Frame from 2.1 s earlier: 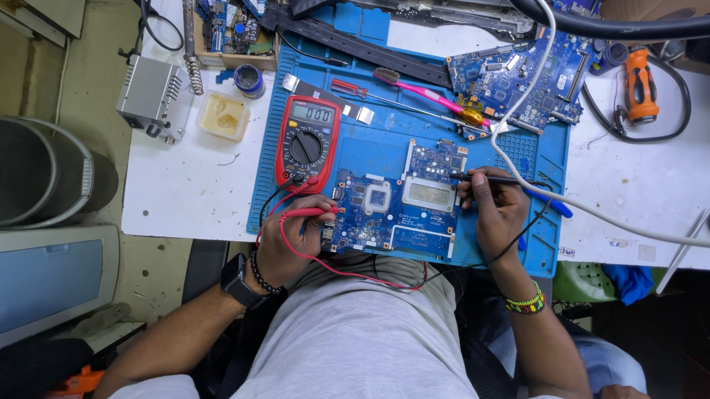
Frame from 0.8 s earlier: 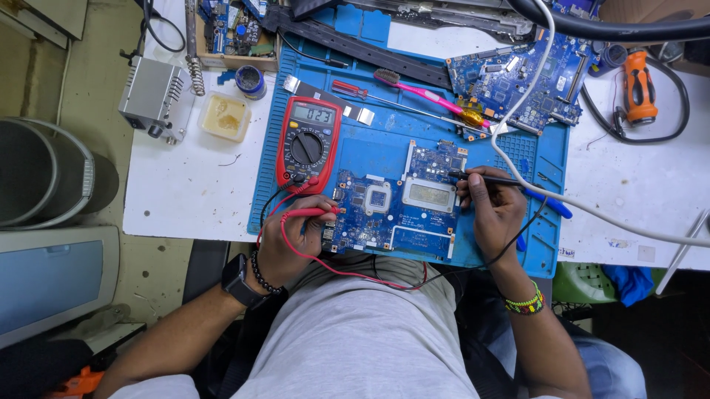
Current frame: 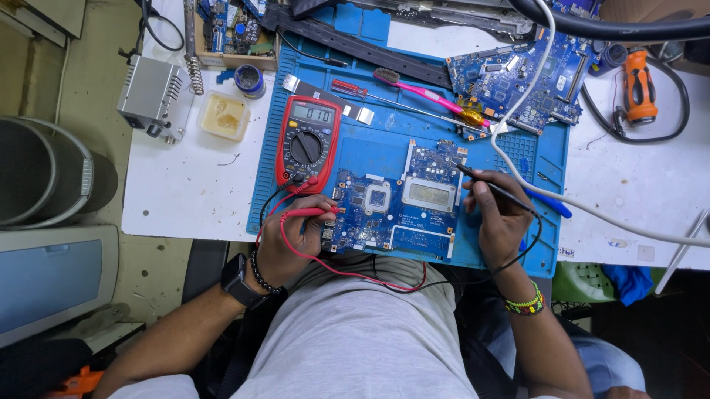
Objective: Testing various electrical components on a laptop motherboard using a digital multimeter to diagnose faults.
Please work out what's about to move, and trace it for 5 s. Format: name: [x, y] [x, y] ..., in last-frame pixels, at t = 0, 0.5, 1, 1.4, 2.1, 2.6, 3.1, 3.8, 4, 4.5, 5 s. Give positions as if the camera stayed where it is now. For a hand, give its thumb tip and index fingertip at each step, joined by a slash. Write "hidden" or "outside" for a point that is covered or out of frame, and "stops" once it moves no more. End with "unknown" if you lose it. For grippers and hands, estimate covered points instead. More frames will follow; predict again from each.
black multimeter probe: [495, 187] [482, 192] [493, 189] [492, 143] [477, 130] [482, 131] [475, 131] stops
right hand: [481, 181]/[475, 173] [483, 223]/[469, 173] [504, 190]/[483, 179] [509, 136]/[481, 141] [461, 131]/[459, 131] [460, 131]/[459, 131] [450, 129]/[452, 133] stops

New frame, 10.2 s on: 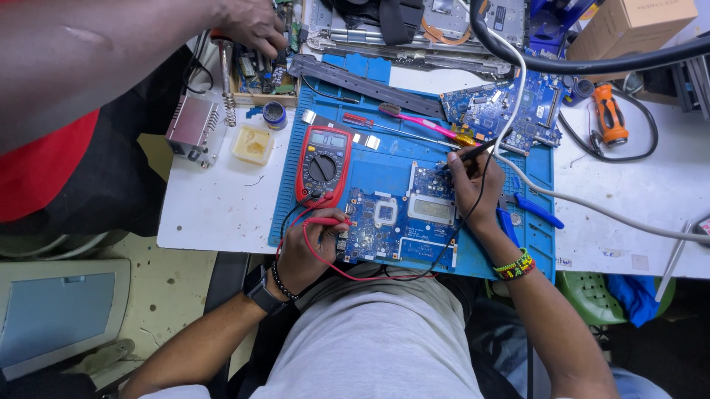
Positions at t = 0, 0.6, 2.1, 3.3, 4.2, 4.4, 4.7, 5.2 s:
black multimeter probe: [474, 152] [464, 149] [472, 153] [477, 148] [465, 129] [466, 126] [473, 134] [473, 148]
red multimeter probe: [328, 222] [323, 218] [328, 218] [331, 221] [324, 208] [329, 211] [343, 208] [343, 214]
left hand: [341, 219]/[346, 223] [342, 219]/[338, 220] [342, 223]/[344, 222] [345, 217]/[344, 212] [342, 206]/[341, 208] [346, 208]/[347, 211] [354, 206]/[359, 211] [355, 212]/[356, 215]
right hand: [454, 150]/[455, 155] [447, 147]/[450, 151] [448, 154]/[450, 161] [454, 140]/[449, 146] [444, 129]/[439, 130] [446, 127]/[443, 130] [449, 135]/[452, 140] [453, 143]/[454, 152]

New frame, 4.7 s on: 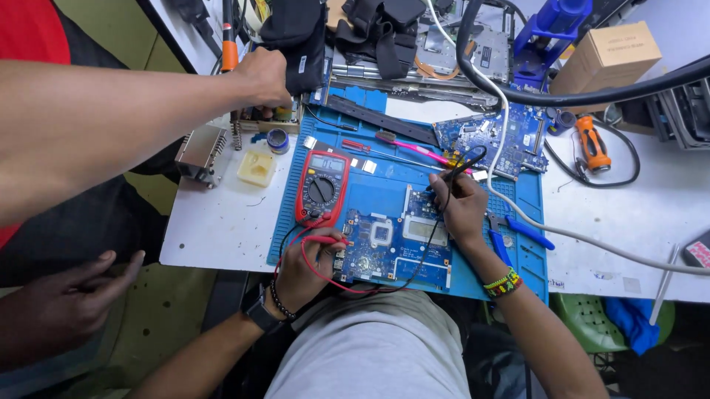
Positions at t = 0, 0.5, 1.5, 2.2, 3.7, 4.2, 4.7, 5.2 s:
black multimeter probe: [454, 174] [454, 187] [456, 185] [453, 186] [446, 187] stops
right hand: [431, 174]/[435, 179] [435, 181]/[437, 190] [435, 185]/[438, 197] [434, 185]/[436, 195] [425, 189]/[428, 194] stops

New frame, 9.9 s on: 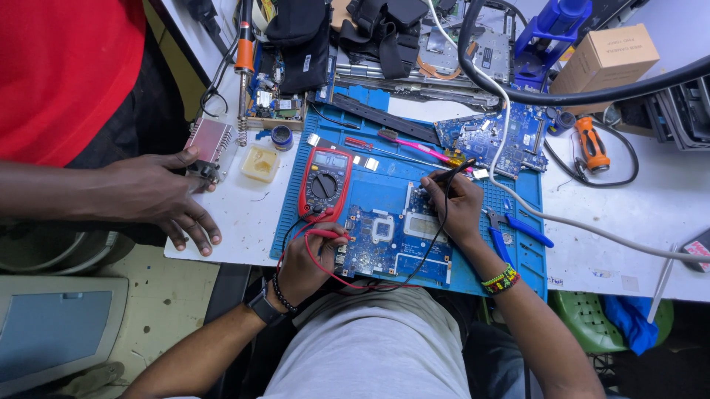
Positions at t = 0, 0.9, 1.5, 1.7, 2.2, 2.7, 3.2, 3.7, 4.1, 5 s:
black multimeter probe: [447, 174] [447, 175] [448, 175] [448, 175] [448, 174] [447, 174] [451, 175] [448, 175] [453, 175] [435, 196]
right hand: [424, 176]/[428, 179] [424, 177]/[428, 180] [425, 176]/[428, 180] [425, 176]/[428, 180] [425, 176]/[428, 180] [424, 177]/[428, 180] [427, 175]/[429, 179] [425, 177]/[430, 181] [430, 177]/[432, 179] [411, 206]/[407, 204]

